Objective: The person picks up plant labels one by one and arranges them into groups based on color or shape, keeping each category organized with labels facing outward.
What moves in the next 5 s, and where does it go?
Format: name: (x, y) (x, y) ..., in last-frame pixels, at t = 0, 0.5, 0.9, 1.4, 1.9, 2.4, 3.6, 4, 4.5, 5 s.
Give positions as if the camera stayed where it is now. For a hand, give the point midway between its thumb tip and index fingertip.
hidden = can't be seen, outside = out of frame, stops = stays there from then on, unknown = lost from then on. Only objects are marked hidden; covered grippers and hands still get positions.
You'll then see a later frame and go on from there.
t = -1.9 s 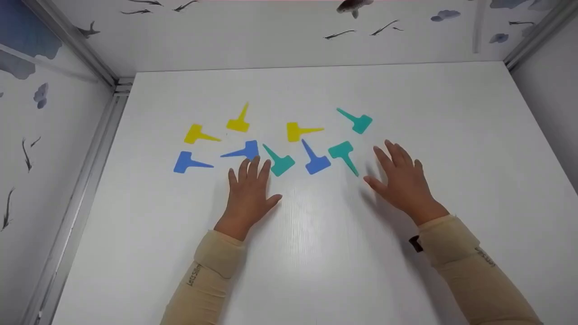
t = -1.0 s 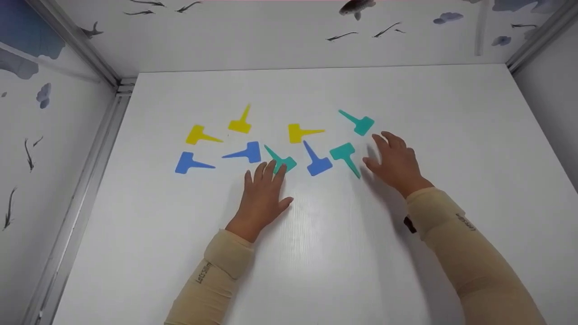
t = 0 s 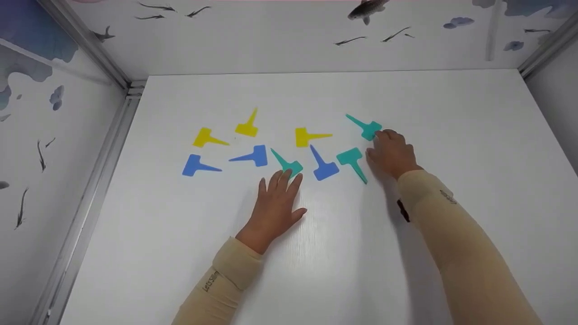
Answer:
teal T-shaped plant label: (368, 128) (368, 128) (367, 128) (366, 128) (367, 129) (376, 142) (396, 176) (405, 183) (408, 186) (408, 192)
right hand: (376, 143) (372, 136) (370, 132) (370, 131) (372, 135) (382, 148) (402, 182) (410, 187) (412, 189) (410, 195)

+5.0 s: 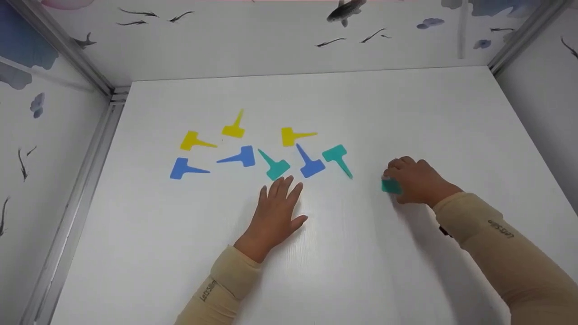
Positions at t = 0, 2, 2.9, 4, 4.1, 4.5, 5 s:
teal T-shaped plant label: (391, 184) (392, 184) (395, 178) (410, 178) (412, 179) (419, 184) (428, 189)
right hand: (394, 188) (393, 187) (397, 179) (411, 180) (413, 181) (421, 185) (432, 191)

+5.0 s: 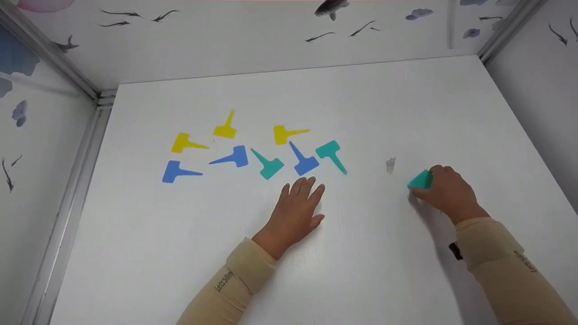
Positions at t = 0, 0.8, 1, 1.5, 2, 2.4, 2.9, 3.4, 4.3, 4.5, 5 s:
right hand: (426, 183) (427, 183) (430, 183) (431, 186) (431, 186) (431, 187) (442, 193) (443, 205) (439, 199) (437, 202) (436, 208)

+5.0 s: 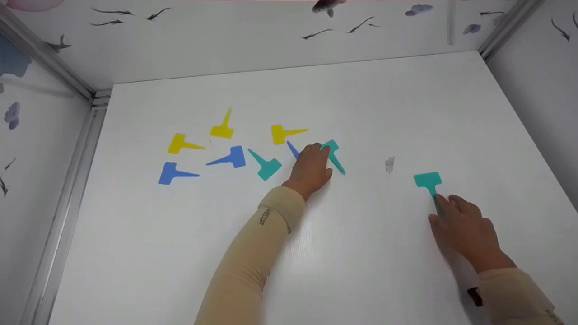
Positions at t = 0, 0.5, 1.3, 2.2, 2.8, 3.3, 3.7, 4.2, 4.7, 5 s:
teal T-shaped plant label: (331, 151) (331, 151) (330, 148) (326, 148) (329, 152) (334, 155) (338, 157) (343, 161) (356, 168) (364, 176)
left hand: (333, 159) (334, 155) (342, 164) (345, 168) (350, 169) (349, 169) (347, 166) (352, 165) (360, 172) (366, 178)

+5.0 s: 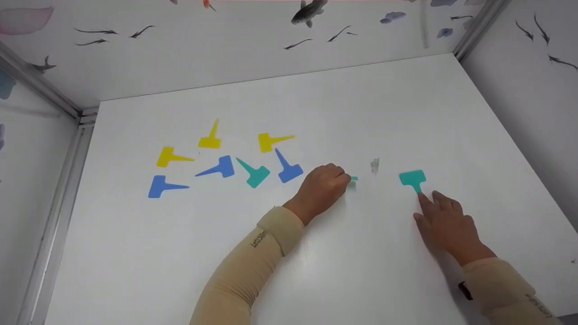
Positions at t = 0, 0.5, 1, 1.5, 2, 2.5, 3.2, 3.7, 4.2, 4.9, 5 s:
teal T-shaped plant label: (349, 178) (366, 187) (379, 192) stops
left hand: (352, 180) (365, 188) (380, 191) (380, 190) (383, 193) (381, 198) (376, 195) (369, 187) (371, 189) stops

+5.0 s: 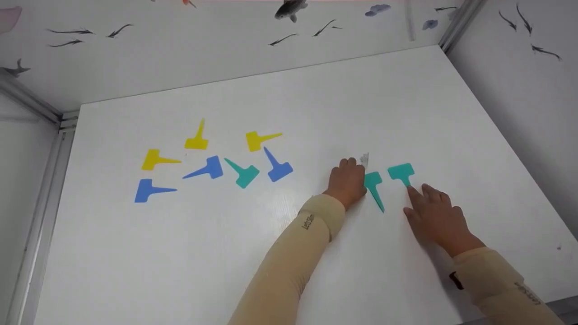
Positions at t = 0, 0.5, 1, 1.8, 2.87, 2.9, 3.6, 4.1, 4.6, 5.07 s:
left hand: (364, 181) (366, 178) (370, 178) (371, 178) (344, 183) (344, 183) (288, 181) (258, 175) (245, 172) (243, 170)
right hand: (411, 200) (411, 200) (410, 200) (411, 200) (393, 208) (394, 208) (390, 212) (388, 210) stops

